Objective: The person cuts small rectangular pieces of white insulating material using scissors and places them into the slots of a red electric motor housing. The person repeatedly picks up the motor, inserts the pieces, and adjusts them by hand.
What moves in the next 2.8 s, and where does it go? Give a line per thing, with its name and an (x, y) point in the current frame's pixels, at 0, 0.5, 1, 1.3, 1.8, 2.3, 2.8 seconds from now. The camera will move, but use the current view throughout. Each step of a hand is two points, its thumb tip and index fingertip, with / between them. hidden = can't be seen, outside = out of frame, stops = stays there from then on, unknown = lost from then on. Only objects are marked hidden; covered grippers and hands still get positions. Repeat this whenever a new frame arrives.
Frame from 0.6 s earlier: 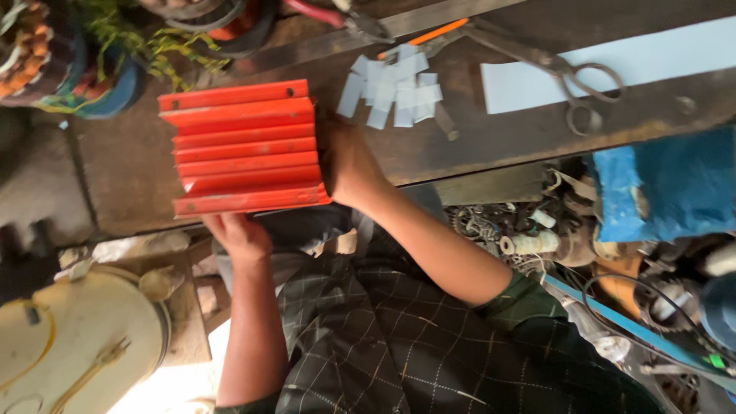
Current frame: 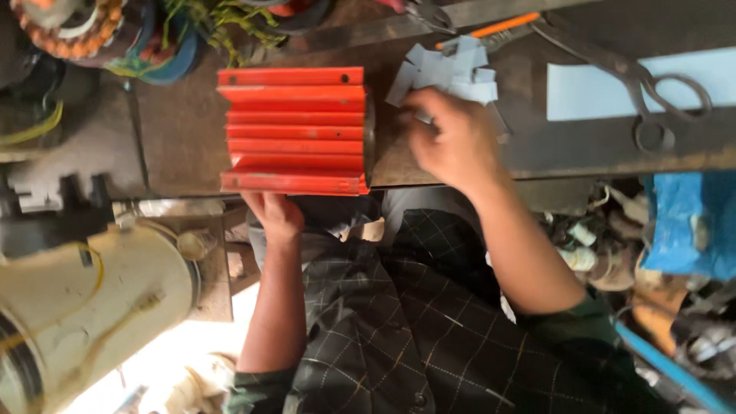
red finned motor housing: (297, 131) (298, 151) (298, 151) (298, 151) (298, 151) (295, 151) (294, 140)
small white insulation strip: hidden (412, 186) (399, 269) (397, 265) (399, 257) (419, 240) (397, 237)
left hand: (269, 185)/(256, 150) (251, 223)/(244, 195) (392, 275)/(389, 266) (388, 271)/(387, 265) (379, 265)/(372, 265) (396, 247)/(389, 246) (376, 243)/(370, 246)
right hand: (398, 124)/(394, 104) (417, 202)/(414, 196) (410, 265)/(408, 258) (409, 266)/(403, 259) (381, 161)/(372, 150) (388, 165)/(370, 153) (367, 169)/(365, 150)

